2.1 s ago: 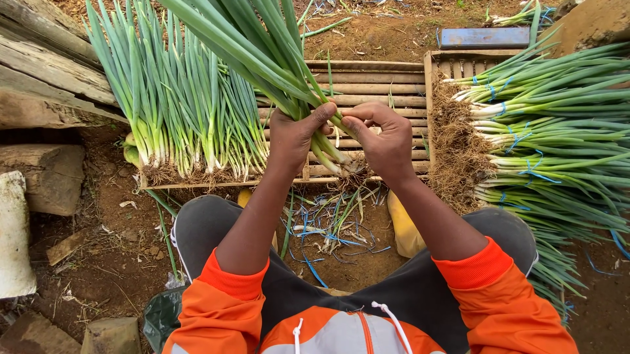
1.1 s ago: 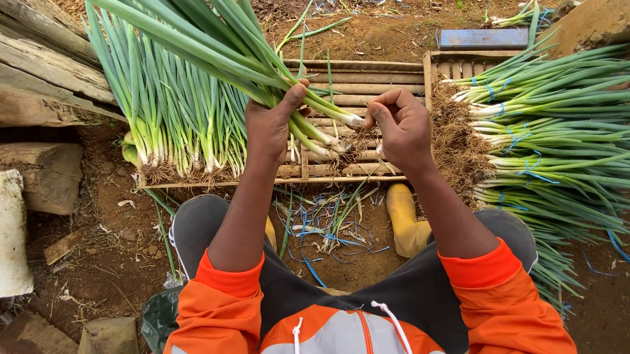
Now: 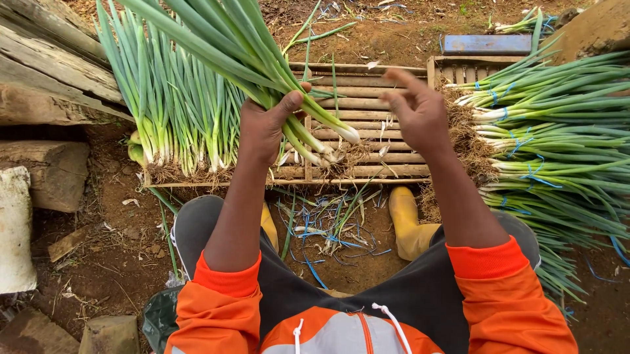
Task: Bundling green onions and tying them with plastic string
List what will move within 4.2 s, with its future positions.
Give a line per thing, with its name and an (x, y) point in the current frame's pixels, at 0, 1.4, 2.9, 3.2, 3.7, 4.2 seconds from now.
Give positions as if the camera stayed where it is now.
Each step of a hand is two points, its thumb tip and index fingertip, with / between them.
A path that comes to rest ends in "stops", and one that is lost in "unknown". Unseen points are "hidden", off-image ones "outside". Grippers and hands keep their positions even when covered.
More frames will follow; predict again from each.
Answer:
bunch of green onions: (251, 67) (287, 75) (234, 63) (240, 66) stops
left hand: (299, 97)/(296, 84) (335, 105)/(321, 95) (283, 80)/(276, 73) (291, 81)/(281, 73) (288, 86)/(277, 76) (283, 84)/(277, 80)
right hand: (389, 95)/(388, 68) (339, 125)/(347, 105) (396, 102)/(395, 107) (386, 107)/(380, 110) (350, 140)/(366, 163) (351, 143)/(365, 168)

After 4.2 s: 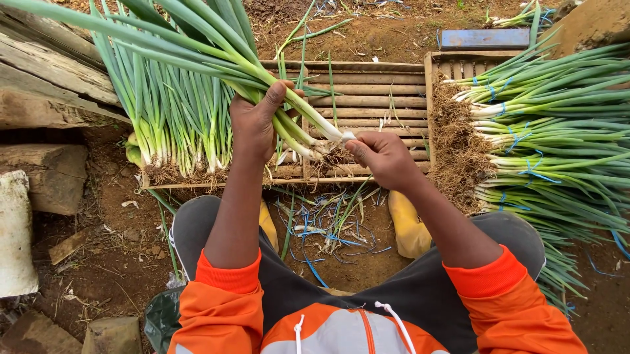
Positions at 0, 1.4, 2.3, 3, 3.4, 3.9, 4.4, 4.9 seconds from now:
bunch of green onions: (234, 67) (288, 83) (305, 85) (300, 83) (295, 80) (292, 79) (289, 79) (283, 77)
left hand: (279, 85)/(273, 81) (321, 123)/(322, 109) (332, 134)/(330, 119) (338, 122)/(328, 115) (342, 116)/(327, 116) (340, 113)/(326, 117) (338, 112)/(323, 115) (330, 109)/(317, 108)
right hand: (348, 143)/(363, 168) (350, 135)/(353, 146) (344, 138)/(347, 142) (345, 136)/(344, 129) (348, 131)/(355, 133) (358, 122)/(354, 122) (339, 134)/(341, 123) (392, 98)/(384, 117)

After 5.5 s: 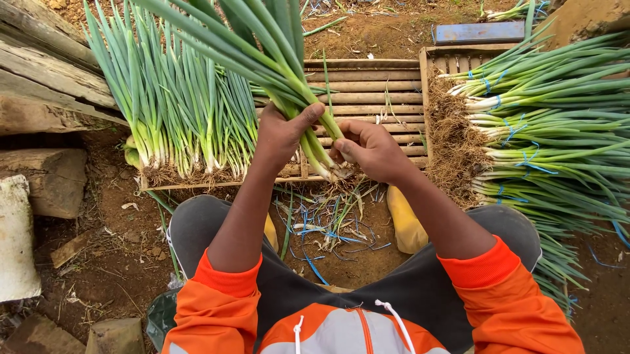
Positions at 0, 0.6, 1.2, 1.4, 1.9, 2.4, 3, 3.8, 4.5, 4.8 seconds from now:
bunch of green onions: (281, 75) (263, 73) (264, 81) (261, 77) (279, 83) (281, 106) (249, 151) (187, 146) (177, 113) (212, 113)
blue plastic string: hidden hidden hidden hidden hidden hidden hidden (310, 223) (300, 210) (310, 194)
left hand: (321, 109)/(307, 107) (290, 80)/(294, 108) (309, 91)/(299, 99) (306, 88)/(298, 98) (315, 97)/(317, 100) (305, 104)/(308, 124) (229, 111)/(242, 120) (189, 119)/(197, 139) (194, 102)/(204, 121) (231, 104)/(241, 118)
right hand: (338, 142)/(327, 139) (391, 98)/(369, 88) (323, 149)/(316, 126) (320, 152)/(317, 128) (318, 160)/(318, 144) (319, 165)/(321, 151) (356, 166)/(360, 171) (321, 225)/(317, 220) (305, 211)/(304, 213) (310, 183)/(310, 166)

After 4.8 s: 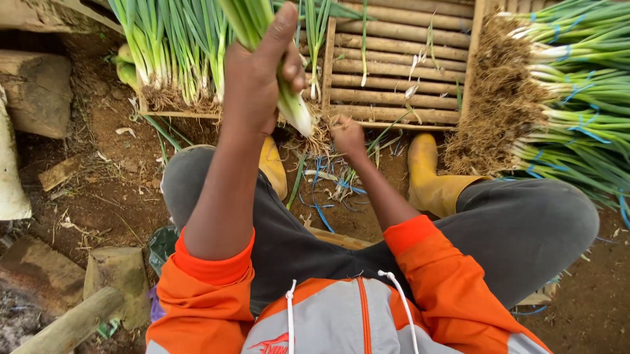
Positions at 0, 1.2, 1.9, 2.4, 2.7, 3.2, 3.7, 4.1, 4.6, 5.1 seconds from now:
bunch of green onions: (256, 29) outside (371, 6) (366, 3) (348, 3) (345, 20) (357, 24) (398, 31) (408, 36) (363, 62)
blue plastic string: (332, 146) hidden (397, 104) (401, 107) (401, 113) (399, 93) (394, 91) (400, 109) (405, 111) (368, 123)
left hand: (287, 18)/(290, 43) (407, 81)/(385, 100) (396, 75)/(374, 101) (396, 70)/(375, 95) (401, 55)/(387, 83) (399, 54)/(401, 85) (408, 62)/(407, 96) (419, 90)/(409, 111) (419, 99)/(395, 105) (375, 119)/(360, 123)
right hand: (334, 133)/(336, 113) (399, 110)/(383, 111) (411, 108)/(401, 103) (413, 108)/(400, 104) (408, 128)/(390, 120) (389, 134)/(387, 117) (377, 137)/(371, 121) (400, 113)/(390, 112) (402, 110)/(389, 110) (370, 126)/(365, 132)

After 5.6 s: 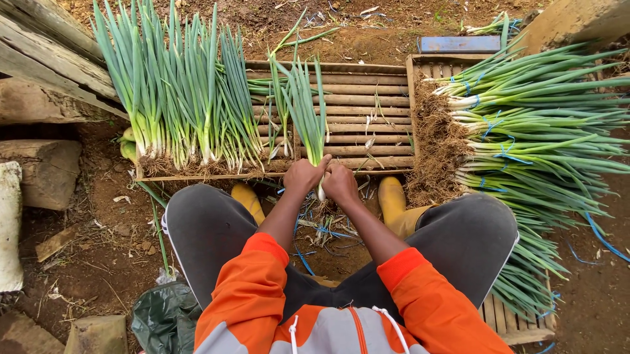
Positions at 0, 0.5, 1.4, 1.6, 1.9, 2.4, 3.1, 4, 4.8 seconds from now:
blue plastic string: (324, 169) (323, 168) (323, 160) (331, 160) (327, 161) (322, 160) (328, 153) (323, 156) (330, 154)
left hand: (329, 158)/(310, 174) (321, 157)/(308, 159) (321, 159)/(324, 158) (327, 166)/(328, 161) (325, 164)/(327, 163) (322, 156)/(320, 163) (320, 157)/(322, 147) (329, 153)/(325, 141) (320, 163)/(318, 162)
right hand: (327, 176)/(325, 181) (330, 172)/(326, 174) (326, 158)/(326, 157) (332, 155)/(332, 154) (327, 156)/(329, 154) (324, 166)/(323, 157) (330, 160)/(331, 157) (320, 165)/(319, 169) (329, 157)/(327, 160)

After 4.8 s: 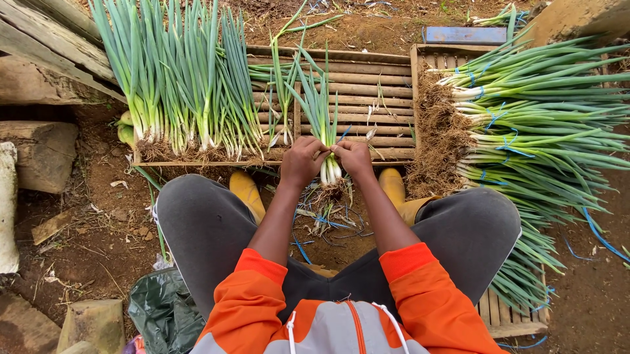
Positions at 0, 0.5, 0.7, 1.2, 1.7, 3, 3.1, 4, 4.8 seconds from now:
blue plastic string: (336, 144) (337, 144) (336, 146) (331, 154) (330, 157) (326, 152) (325, 152) (322, 155) (319, 155)
left hand: (325, 152)/(323, 151) (330, 153)/(328, 158) (332, 154)/(329, 154) (329, 152)/(326, 152) (328, 152)/(325, 153) (312, 147)/(314, 150) (311, 147)/(312, 149) (306, 147)/(307, 150) (302, 145)/(303, 148)
right hand: (335, 147)/(332, 150) (335, 148)/(334, 147) (336, 148)/(336, 144) (338, 157)/(338, 152) (331, 162)/(335, 161) (348, 152)/(346, 152) (348, 153)/(346, 152) (344, 155)/(342, 155) (331, 159)/(330, 154)

